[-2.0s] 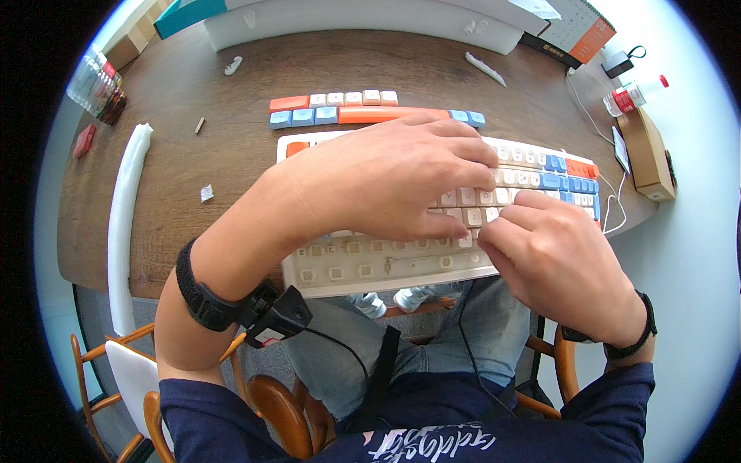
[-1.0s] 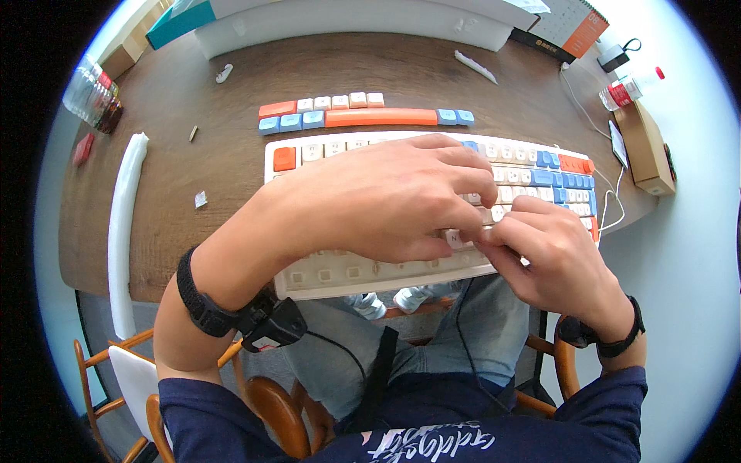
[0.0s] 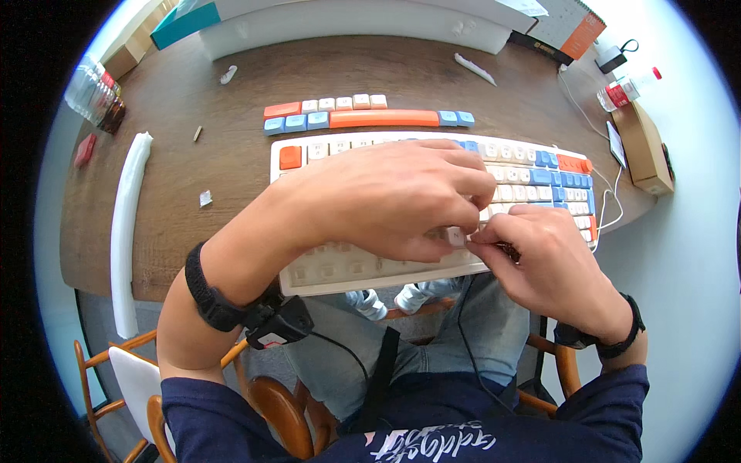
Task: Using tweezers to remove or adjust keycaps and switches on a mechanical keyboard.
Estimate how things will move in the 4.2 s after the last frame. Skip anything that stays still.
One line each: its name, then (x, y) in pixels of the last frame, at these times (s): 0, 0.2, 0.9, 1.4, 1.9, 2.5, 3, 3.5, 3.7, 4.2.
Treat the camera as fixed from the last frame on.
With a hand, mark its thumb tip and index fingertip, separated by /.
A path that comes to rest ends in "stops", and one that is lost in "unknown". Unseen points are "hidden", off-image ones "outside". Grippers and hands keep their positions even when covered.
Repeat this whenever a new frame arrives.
small metal tweezers: (469, 237) (472, 244) (466, 243) (471, 237) (464, 238) (469, 239) (467, 234) (466, 240) (469, 240) (467, 315)
cream keycap: (455, 236) (457, 236) (452, 232) (454, 234) (453, 236) (455, 235) (453, 231) (406, 41) (380, 54) (390, 96)
left hand: (439, 245)/(457, 226) (441, 245)/(460, 227) (437, 244)/(457, 228) (441, 244)/(451, 229) (439, 243)/(451, 228) (444, 245)/(454, 230) (441, 240)/(453, 225) (388, 66)/(403, 47) (374, 61)/(384, 45) (389, 97)/(393, 86)
right hand: (481, 256)/(488, 248) (480, 254)/(492, 250) (481, 249)/(496, 248) (486, 244)/(493, 236) (492, 253)/(492, 243) (473, 244)/(482, 238) (473, 241)/(476, 233) (475, 249)/(475, 240) (473, 249)/(475, 239) (479, 316)/(474, 309)

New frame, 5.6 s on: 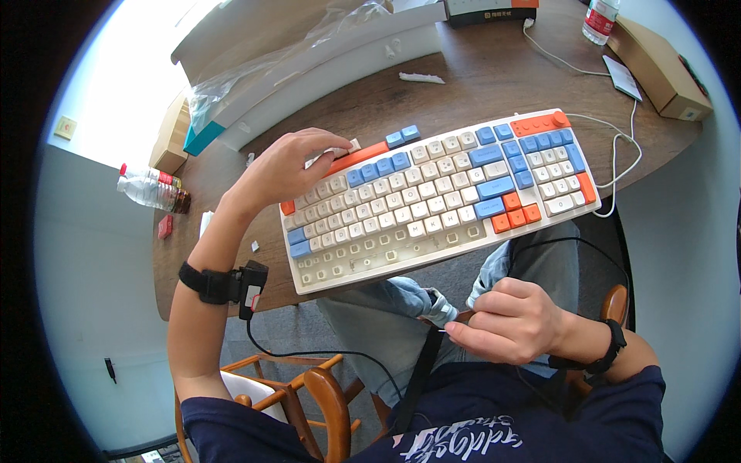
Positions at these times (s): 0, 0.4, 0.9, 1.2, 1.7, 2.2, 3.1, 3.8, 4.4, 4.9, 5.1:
small metal tweezers: (443, 331) (445, 329) (446, 326) (447, 324) (449, 320) (479, 232) (454, 213) (445, 215) (439, 213) (425, 208) (428, 208)
left hand: (331, 155)/(347, 147) (330, 157)/(350, 145) (346, 161)/(352, 140) (351, 159)/(353, 137) (350, 155)/(351, 135) (407, 261)/(416, 221) (302, 149)/(302, 138) (399, 243)/(391, 225) (424, 231)/(414, 215) (420, 225)/(412, 214) (419, 227)/(412, 214)

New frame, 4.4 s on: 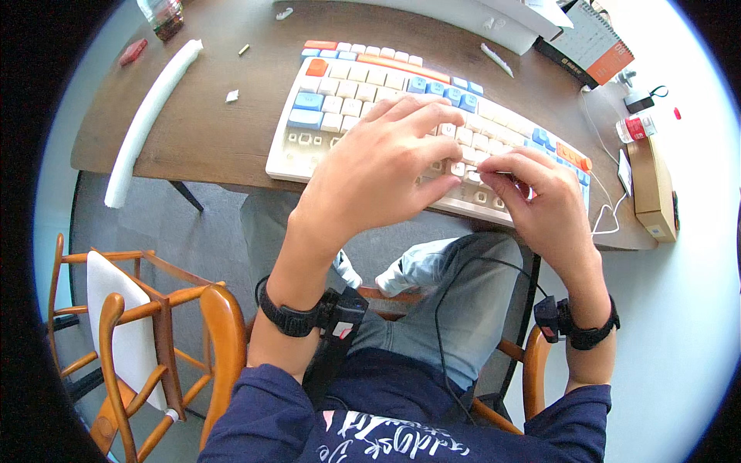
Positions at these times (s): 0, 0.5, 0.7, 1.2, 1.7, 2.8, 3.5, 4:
small metal tweezers: (476, 170) (466, 158) (465, 160) (465, 163) (468, 165) (462, 191) (451, 188) (451, 187)
cream keycap: (457, 169) (457, 169) (457, 169) (457, 169) (456, 169) (443, 4) (425, 62) (420, 61)
left hand: (448, 179)/(451, 158) (450, 171)/(451, 156) (447, 172)/(450, 156) (444, 172)/(449, 154) (447, 176)/(450, 154) (435, 23)/(435, 1) (418, 62)/(415, 55) (419, 56)/(411, 53)
right hand: (488, 180)/(488, 170) (479, 162)/(483, 157) (479, 162)/(483, 159) (481, 167)/(482, 166) (479, 178)/(485, 177) (467, 205)/(477, 199) (463, 207)/(472, 205) (461, 206)/(470, 204)

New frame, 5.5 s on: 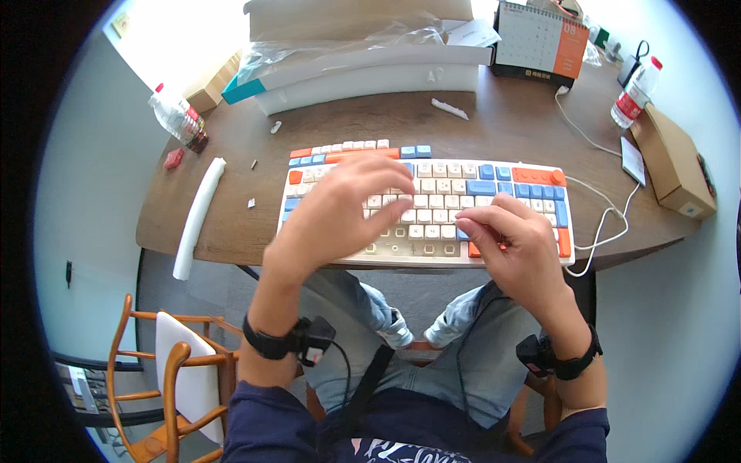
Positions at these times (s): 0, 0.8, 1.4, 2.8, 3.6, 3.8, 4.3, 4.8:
small metal tweezers: (455, 220) (427, 221) (427, 219) (432, 229) (430, 232) stops
cream keycap: (416, 231) (416, 231) (416, 231) (416, 229) (396, 121) (399, 131) (398, 133) (395, 137)
left hand: (409, 205)/(408, 190) (417, 242)/(413, 217) (417, 238)/(417, 215) (415, 240)/(416, 221) (397, 125)/(395, 116) (397, 135)/(396, 127) stops
right hand: (459, 230)/(465, 226) (434, 223)/(447, 220) (432, 214)/(445, 218) (440, 232)/(459, 233) (438, 238)/(454, 243) stops

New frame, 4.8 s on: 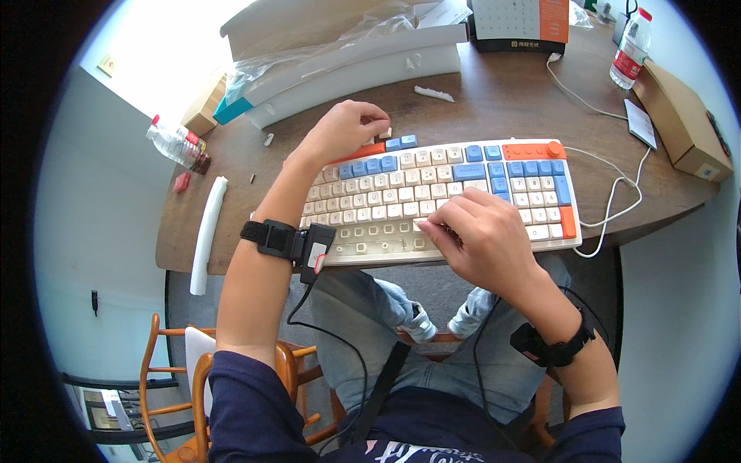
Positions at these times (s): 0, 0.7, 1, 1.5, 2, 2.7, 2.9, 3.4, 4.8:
small metal tweezers: (417, 223) (418, 224) (417, 223) (439, 201) (456, 223) (438, 212) (435, 212) (451, 215) (448, 223)
left hand: (386, 126)/(384, 125) (386, 131)/(384, 130) (386, 132)/(381, 131) (392, 134)/(390, 123) (423, 235)/(424, 208) (431, 233)/(430, 202) (430, 231)/(431, 200) (427, 230)/(427, 203) (431, 230)/(427, 214)
right hand: (426, 227)/(445, 231) (428, 228)/(446, 231) (427, 226)/(445, 230) (441, 208)/(452, 206) (466, 222)/(468, 213) (439, 207)/(453, 207) (436, 203)/(453, 201) (455, 209)/(468, 213) (458, 223)/(470, 220)

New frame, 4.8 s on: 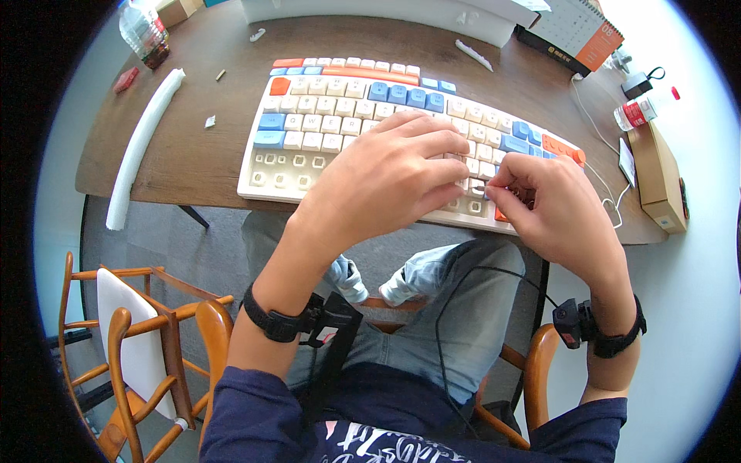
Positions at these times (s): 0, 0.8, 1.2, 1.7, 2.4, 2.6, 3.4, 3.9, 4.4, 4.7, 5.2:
small metal tweezers: (480, 189) (480, 189) (485, 192) (476, 199) (470, 198) (470, 198) (473, 199) (495, 184) stops
cream keycap: (462, 184) (464, 184) (469, 153) (433, 58) (423, 71) (423, 71) (429, 73) stops
left hand: (454, 191)/(457, 172) (453, 192)/(457, 173) (451, 160)/(455, 142) (426, 62)/(426, 55) (414, 65)/(414, 64) (414, 66)/(413, 65) (424, 66)/(421, 62) (460, 189)/(468, 162) (463, 196)/(470, 172) (469, 196)/(472, 168) (471, 197)/(475, 173)
right hand: (495, 193)/(504, 193) (491, 195)/(499, 199) (492, 202)/(500, 201) (484, 209)/(492, 208) (479, 212)/(485, 208) (479, 214)/(484, 209) (482, 210)/(488, 209) (510, 188)/(512, 186) (501, 178)/(506, 183) (506, 178)/(514, 184) (509, 193)/(521, 195)

